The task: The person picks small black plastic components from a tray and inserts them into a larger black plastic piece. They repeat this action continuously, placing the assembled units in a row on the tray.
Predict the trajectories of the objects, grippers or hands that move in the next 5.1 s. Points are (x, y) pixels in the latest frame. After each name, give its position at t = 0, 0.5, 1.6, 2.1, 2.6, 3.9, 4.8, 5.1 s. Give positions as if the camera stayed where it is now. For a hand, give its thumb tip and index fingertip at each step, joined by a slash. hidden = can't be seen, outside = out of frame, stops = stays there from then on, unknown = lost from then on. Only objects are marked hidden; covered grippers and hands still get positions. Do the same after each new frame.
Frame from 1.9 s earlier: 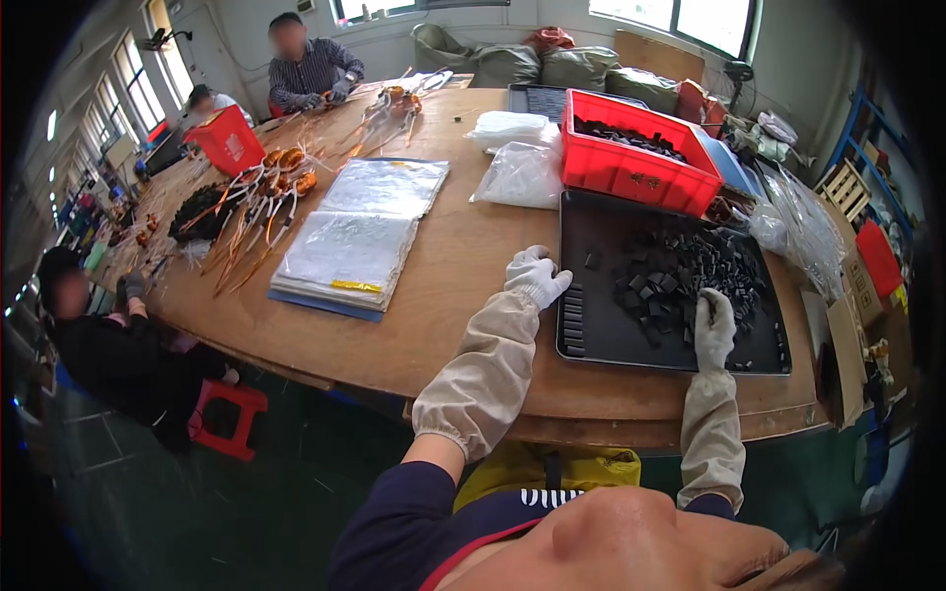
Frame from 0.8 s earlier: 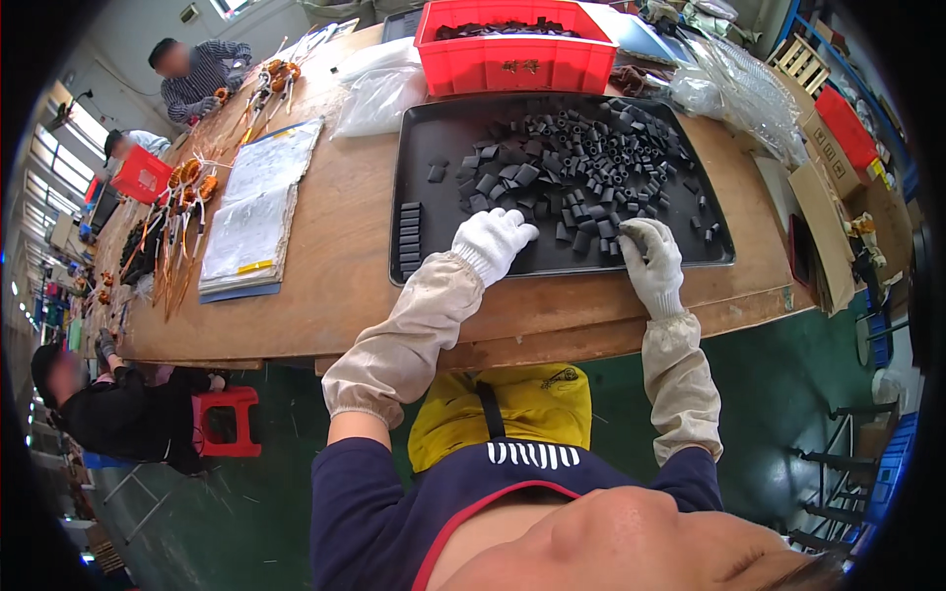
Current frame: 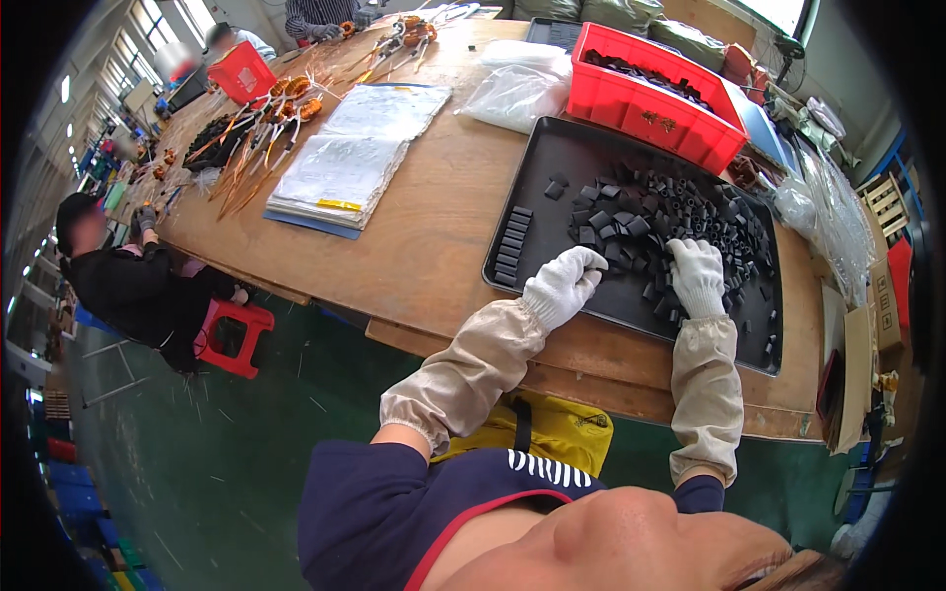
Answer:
flat black plastic sleeve: (596, 270) (597, 261) (604, 265) (611, 277) (606, 273) (527, 200) stops
flat black plastic sleeve: hidden hidden hidden hidden hidden hidden (612, 182) (627, 214)
left hand: (594, 270)/(596, 261) (589, 265)/(591, 256) (588, 278)/(586, 269) (588, 290)/(586, 275) (592, 290)/(590, 280) (508, 201)/(515, 191) (606, 179)/(609, 170) (622, 198)/(624, 201)
right hand: (675, 261)/(671, 247) (608, 271)/(606, 252) (611, 272)/(615, 257) (611, 269)/(608, 262) (604, 271)/(607, 264) (639, 257)/(641, 245) (693, 243)/(698, 234) (663, 264)/(674, 258)

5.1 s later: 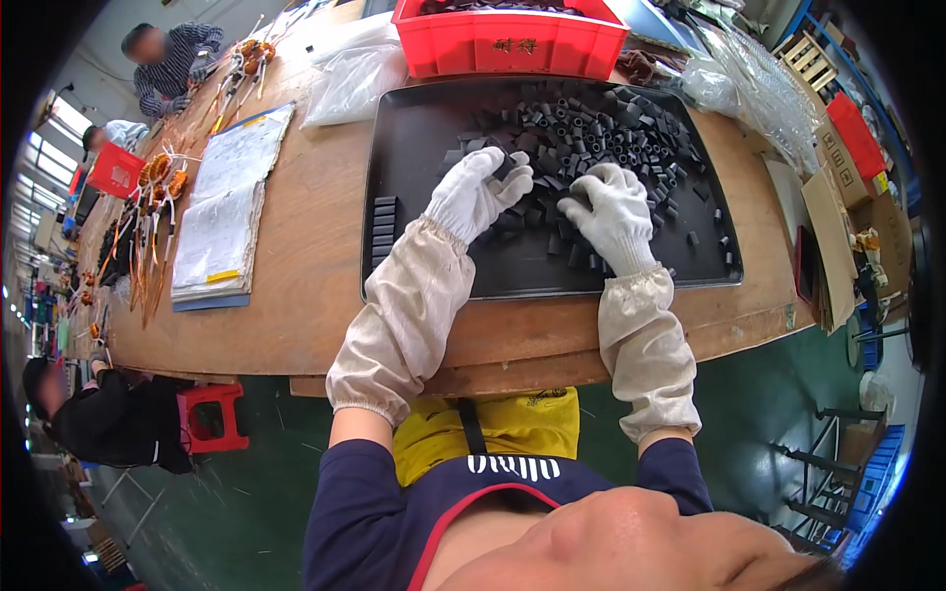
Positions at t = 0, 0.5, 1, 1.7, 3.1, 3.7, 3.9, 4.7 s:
flat black plastic sleeve: (504, 167) (526, 177) (543, 188) (554, 202) (560, 195) (554, 192) (552, 191) (393, 184)
left hand: (492, 152)/(497, 154) (517, 169)/(526, 163) (527, 185)/(535, 193) (553, 208)/(559, 206) (551, 200)/(554, 198) (546, 197)/(555, 197) (547, 201)/(548, 194) (383, 189)/(381, 181)
right hand: (570, 205)/(581, 193) (558, 200)/(558, 169) (563, 196)/(560, 182) (563, 205)/(554, 184) (573, 192)/(572, 178) (564, 206)/(562, 190) (561, 204)/(557, 187) (570, 188)/(567, 176)

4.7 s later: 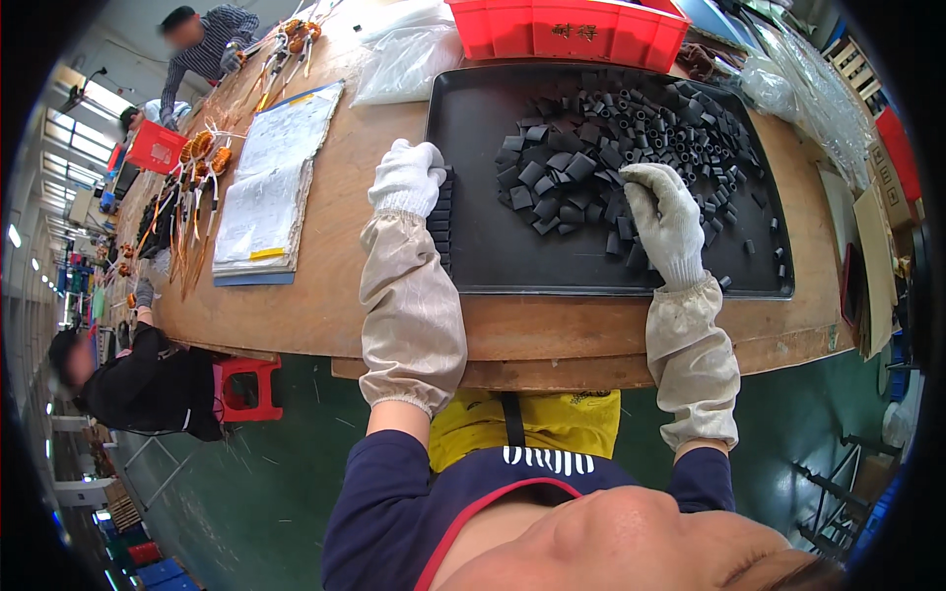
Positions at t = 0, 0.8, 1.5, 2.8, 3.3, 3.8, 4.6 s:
flat black plastic sleeve: hidden hidden (587, 192) (603, 199) (603, 198) (600, 201) (444, 164)
small black plastic tube: hidden hidden hidden (627, 187) (608, 197) hidden hidden
left hand: (436, 173)/(434, 164) (520, 154)/(534, 135) (576, 191)/(581, 182) (594, 203)/(598, 199) (592, 203)/(599, 201) (590, 203)/(597, 201) (432, 170)/(435, 159)
right hand: (631, 186)/(629, 173) (638, 199)/(637, 186) (639, 206)/(643, 183) (634, 192)/(633, 173) (617, 206)/(609, 186) (610, 214)/(610, 200) (616, 205)/(612, 181)

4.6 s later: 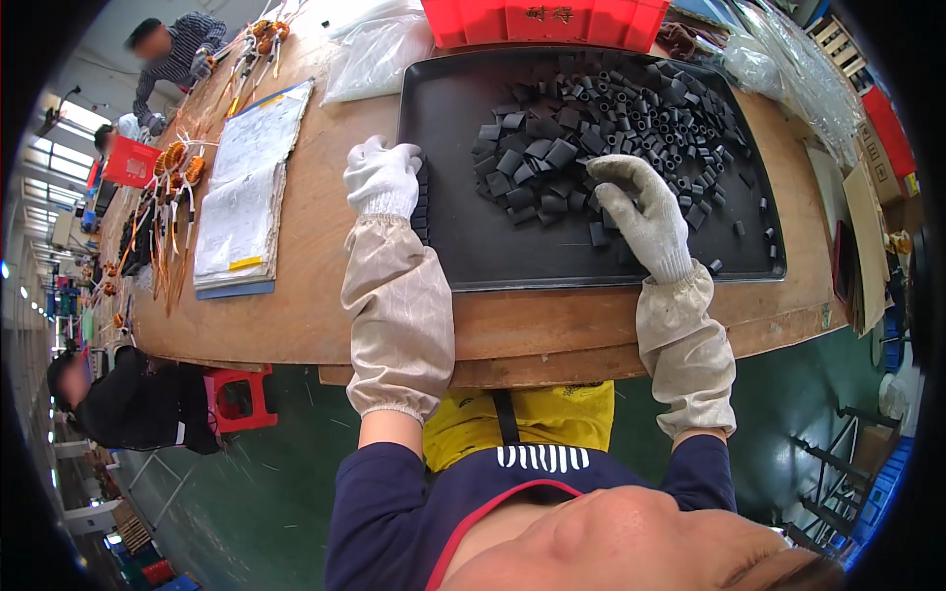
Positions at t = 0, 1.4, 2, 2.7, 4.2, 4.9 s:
flat black plastic sleeve: hidden (557, 180) (585, 191) (577, 189) (414, 132) hidden
left hand: (408, 165)/(410, 153) (551, 194)/(542, 182) (579, 205)/(579, 188) (564, 197)/(568, 185) (407, 141)/(404, 126) (475, 164)/(469, 146)
right hand: (600, 192)/(595, 167) (597, 194)/(595, 165) (600, 198)/(592, 182) (592, 195)/(600, 175) (583, 200)/(586, 172) (609, 180)/(614, 158)

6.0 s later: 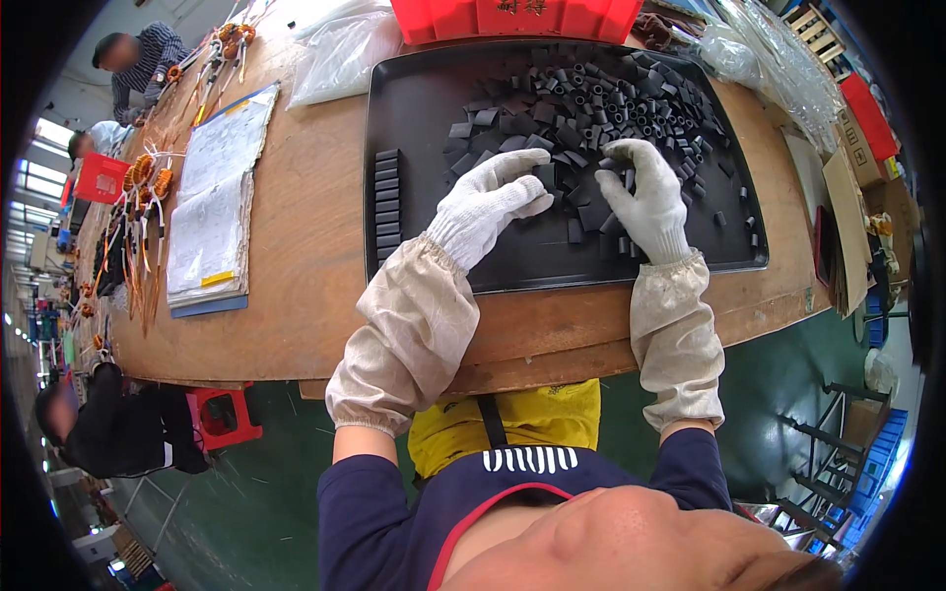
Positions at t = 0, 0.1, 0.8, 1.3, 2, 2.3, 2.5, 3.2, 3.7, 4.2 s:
flat black plastic sleeve: (545, 173) (547, 175) (563, 196) (561, 184) (559, 184) (558, 193) (436, 128) (390, 144) stops
small black plastic tube: (606, 163) (587, 176) (567, 196) hidden hidden hidden hidden hidden hidden hidden
left hand: (532, 180)/(542, 159) (535, 183)/(544, 163) (562, 206)/(561, 186) (553, 195)/(553, 180) (551, 190)/(555, 182) (548, 197)/(552, 183) (429, 135)/(431, 115) (375, 149)/(379, 134) (494, 180)/(486, 146) (496, 170)/(498, 135)
right hand: (601, 177)/(611, 155) (586, 188)/(594, 168) (577, 198)/(566, 184) (585, 183)/(576, 159) (572, 198)/(569, 180) (567, 201)/(566, 178) (567, 198)/(576, 151) (566, 195)/(575, 148) (633, 153)/(641, 127) (630, 172)/(637, 158)

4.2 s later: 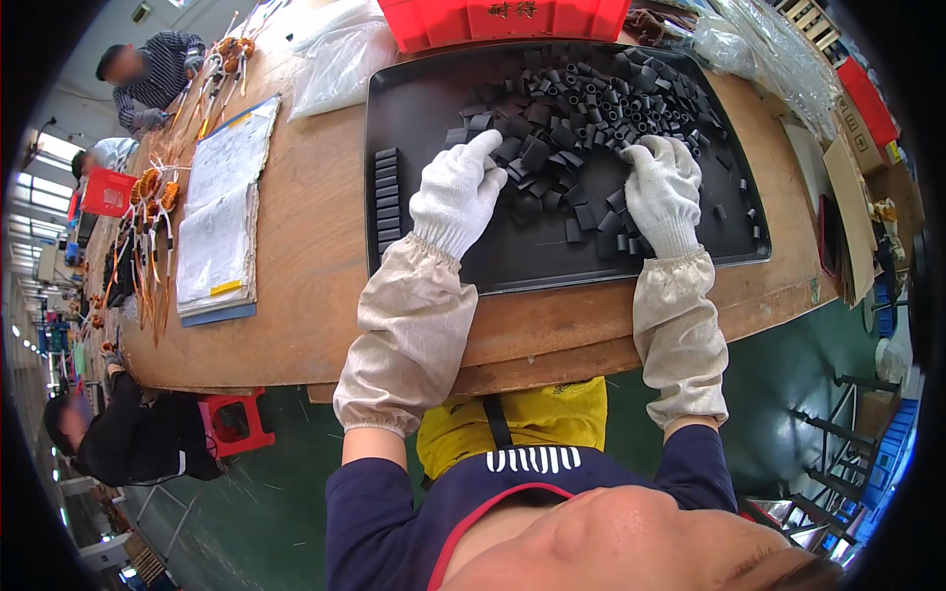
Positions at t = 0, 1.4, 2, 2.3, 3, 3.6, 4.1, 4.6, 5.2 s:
flat black plastic sleeve: hidden (522, 190) (543, 188) (547, 188) (552, 189) (402, 125) (385, 142) stops
small black plastic tube: hidden hidden (586, 170) (563, 178) (558, 190) hidden hidden hidden hidden
left hand: (494, 174)/(493, 139) (526, 202)/(516, 187) (540, 200)/(539, 178) (543, 202)/(542, 178) (545, 199)/(545, 183) (389, 133)/(393, 118) (370, 146)/(378, 129) (540, 223)/(518, 144) (501, 152)/(493, 118)
right hand: (627, 169)/(632, 155) (620, 180)/(627, 160) (590, 184)/(593, 161) (574, 188)/(563, 167) (563, 203)/(563, 187) (554, 186)/(563, 160) (555, 183)/(560, 158) (620, 133)/(618, 116) (578, 140)/(582, 125)

